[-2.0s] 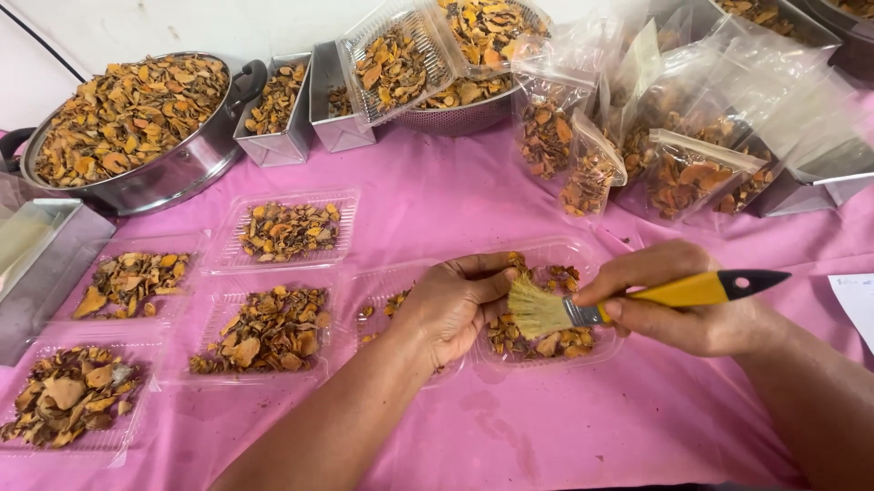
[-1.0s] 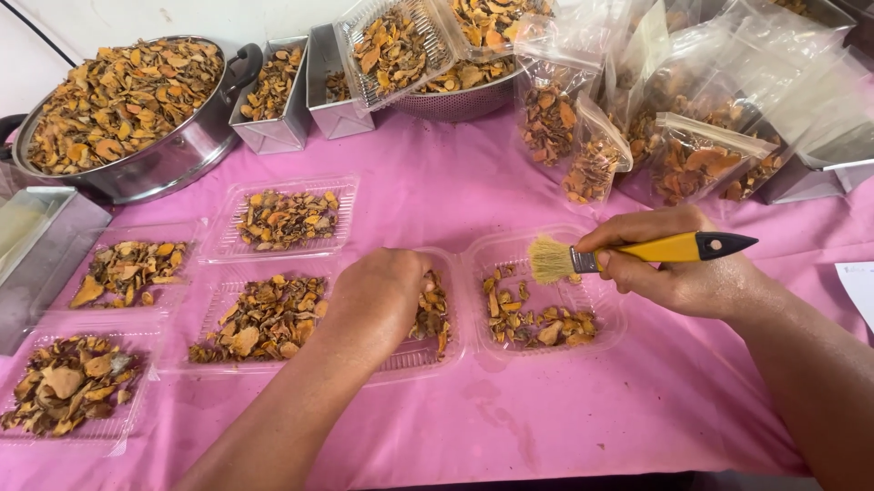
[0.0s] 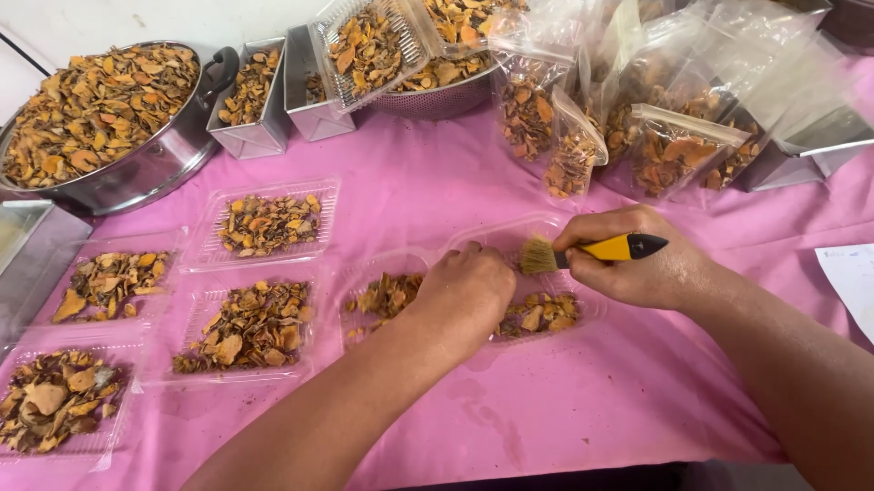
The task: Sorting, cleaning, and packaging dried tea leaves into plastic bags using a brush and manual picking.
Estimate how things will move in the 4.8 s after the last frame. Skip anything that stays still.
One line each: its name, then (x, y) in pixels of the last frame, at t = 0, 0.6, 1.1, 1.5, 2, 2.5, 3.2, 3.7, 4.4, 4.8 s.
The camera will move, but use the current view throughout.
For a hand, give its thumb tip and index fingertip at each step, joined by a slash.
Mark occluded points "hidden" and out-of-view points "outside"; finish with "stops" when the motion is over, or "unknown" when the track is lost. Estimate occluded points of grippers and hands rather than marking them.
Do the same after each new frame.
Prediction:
yellow-handled brush: (590, 251) (587, 252) (589, 253) (587, 257) (637, 232) (627, 255) (633, 221) (622, 227) (611, 220) (599, 237)
pinch of dried orange pieces: hidden hidden hidden hidden (513, 264) (499, 261) (415, 262) hidden hidden hidden
left hand: (493, 290)/(490, 290) (493, 302)/(495, 304) (508, 303)/(510, 311) (482, 333)/(508, 318) (515, 288)/(521, 263) (499, 262)/(505, 242) (421, 276)/(427, 247) (376, 294)/(411, 273) (534, 290)/(543, 274) (528, 302)/(546, 274)
right hand: (570, 255)/(557, 255) (568, 260)/(560, 259) (568, 259)/(560, 256) (569, 260)/(555, 271) (592, 231)/(570, 202) (583, 267)/(573, 267) (593, 225)/(581, 214) (581, 231)/(574, 224) (579, 218)/(572, 215) (577, 235)/(572, 233)

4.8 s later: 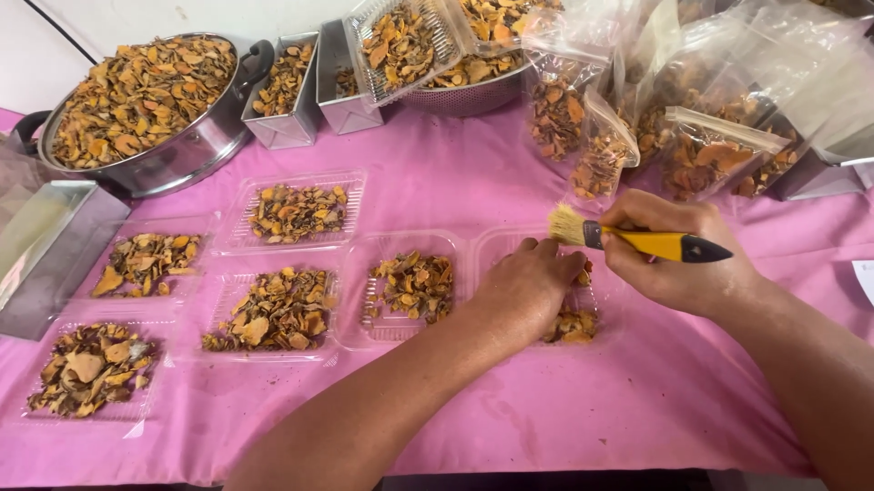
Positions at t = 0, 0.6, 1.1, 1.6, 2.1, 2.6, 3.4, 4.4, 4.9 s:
yellow-handled brush: (631, 240) (626, 246) (624, 246) (625, 248) (672, 246) (663, 267) (654, 252) (602, 277) (585, 292)
pinch of dried orange pieces: hidden hidden hidden hidden (539, 264) (522, 259) (432, 259) hidden hidden
left hand: (552, 303)/(572, 275) (519, 313)/(576, 315) (525, 321)/(559, 330) (528, 325)/(560, 336) (535, 279)/(548, 258) (526, 259)/(532, 241) (439, 268)/(442, 242) (529, 380)/(555, 356) (542, 371)/(563, 363)
right hand: (608, 237)/(604, 235) (602, 242)/(596, 236) (602, 244)/(595, 240) (600, 246)/(595, 243) (624, 234)/(622, 223) (618, 274)/(605, 272) (612, 254)/(603, 257) (584, 292)/(560, 267) (577, 312)/(542, 294)

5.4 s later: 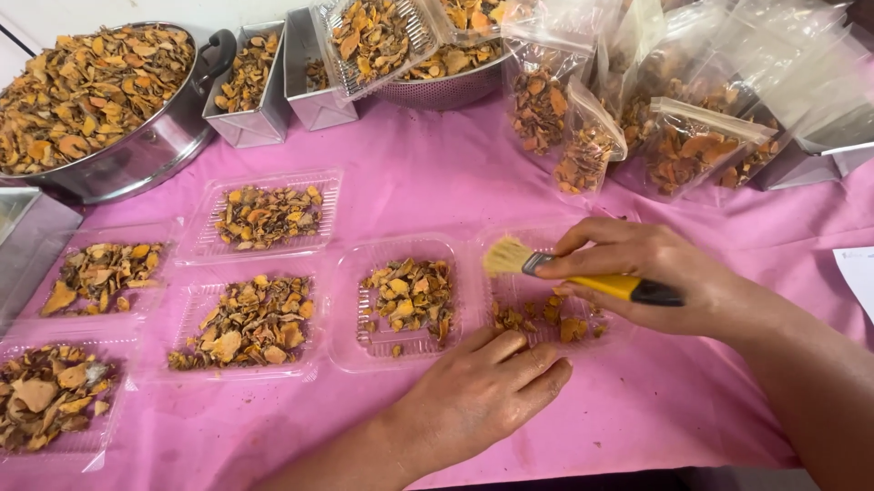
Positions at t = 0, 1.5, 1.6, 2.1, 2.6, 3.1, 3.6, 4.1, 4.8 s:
yellow-handled brush: (580, 276) (567, 262) (595, 251) (584, 298) (586, 247) (598, 218) (593, 219) stops
clear hinged plastic container with dried pieces: (474, 296) (486, 299) (493, 296) (489, 293) (493, 296) (494, 282) stops
left hand: (535, 373)/(557, 366) (542, 383)/(571, 375) (540, 379)/(571, 378) (541, 379)/(567, 372) (540, 382)/(566, 373) (512, 354)/(554, 320) (552, 329)/(571, 328) (585, 317)/(598, 328) (551, 323)/(573, 335)
right hand: (576, 294)/(536, 278) (549, 277)/(528, 235) (573, 267)/(553, 213) (567, 327)/(524, 288) (568, 266)/(549, 240) (577, 232)/(581, 242) (581, 236)/(568, 208) (578, 241)/(564, 216) (581, 242)/(561, 217)

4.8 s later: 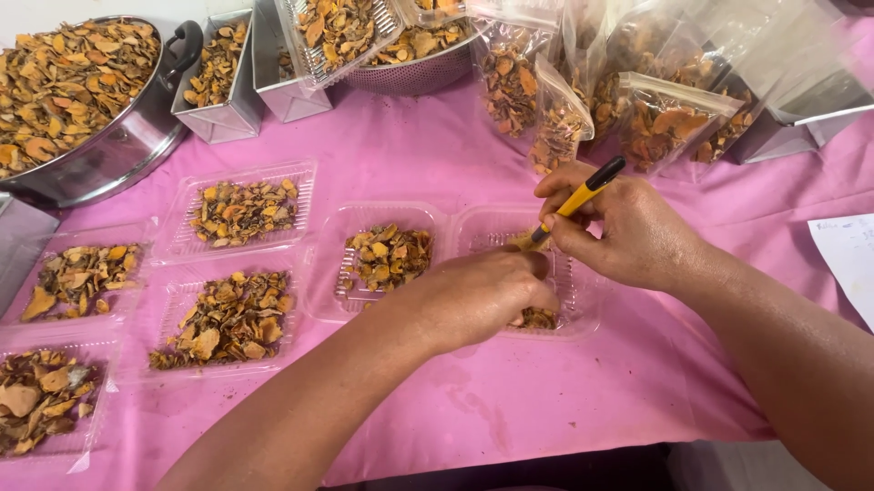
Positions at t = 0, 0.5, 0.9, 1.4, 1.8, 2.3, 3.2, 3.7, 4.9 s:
yellow-handled brush: (567, 209) (564, 210) (564, 211) (564, 211) (694, 189) (607, 223) (593, 201) (585, 207) (557, 227)
pinch of dried orange pieces: hidden hidden hidden hidden (483, 251) (479, 261) (382, 245) hidden hidden
left hand: (528, 308)/(551, 319) (512, 316)/(542, 317) (516, 322)/(544, 323) (512, 310)/(502, 323) (484, 261)/(490, 236) (478, 262)/(487, 236) (389, 246)/(390, 223) (442, 299)/(466, 272) (479, 316)/(489, 325)
right hand: (557, 225)/(536, 201) (553, 224)/(535, 201) (555, 224)/(535, 202) (551, 226)/(533, 204) (654, 182)/(638, 171) (575, 223)/(555, 223) (561, 201)/(554, 210) (559, 207)/(550, 214) (546, 230)/(548, 236)

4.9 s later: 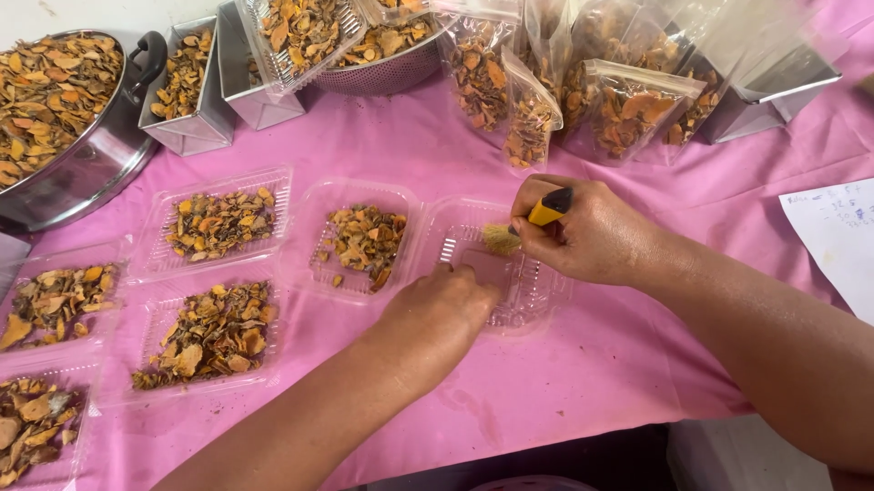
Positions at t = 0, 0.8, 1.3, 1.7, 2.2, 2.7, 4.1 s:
yellow-handled brush: (533, 218) (532, 222) (532, 225) (532, 224) (585, 179) (574, 201) (591, 241)
clear hinged plastic container with dried pieces: (423, 254) (422, 258) (431, 282) (421, 282) stops
pinch of dried orange pieces: hidden hidden hidden hidden (480, 268) (406, 229) hidden
left hand: (463, 311)/(474, 320) (466, 301)/(470, 314) (484, 312)/(487, 320) (486, 308)/(485, 322) (486, 265)/(490, 247) (410, 223)/(409, 205) (436, 240)/(441, 205)
right hand: (522, 222)/(524, 228) (513, 223)/(524, 229) (519, 226)/(523, 230) (524, 225)/(521, 229) (554, 174)/(541, 174) (539, 205)/(531, 203) (544, 232)/(533, 225)

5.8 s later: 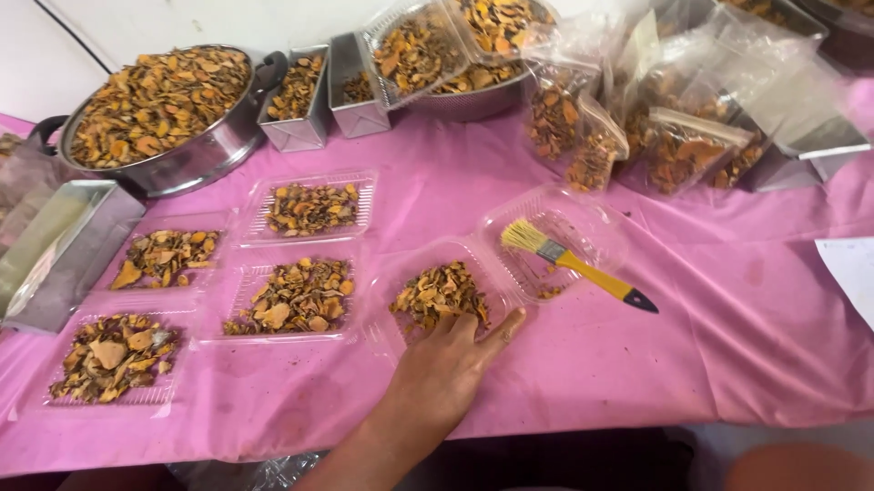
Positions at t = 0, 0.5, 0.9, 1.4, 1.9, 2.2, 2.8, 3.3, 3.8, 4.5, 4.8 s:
clear hinged plastic container with dried pieces: (492, 273) (492, 290) (507, 290) (513, 300) stops
empty clear zip bag: hidden hidden hidden hidden hidden hidden hidden (806, 44) (541, 247) (410, 182) (424, 210)
left hand: (469, 352)/(517, 311) (502, 380)/(543, 315) (568, 404)/(565, 316) (534, 342)/(502, 348) (446, 303)/(468, 279) (436, 311)/(476, 272) (468, 285)/(487, 262) (533, 287)/(504, 200) (535, 295)/(521, 170) (456, 214)/(364, 104) (442, 270)/(336, 126)

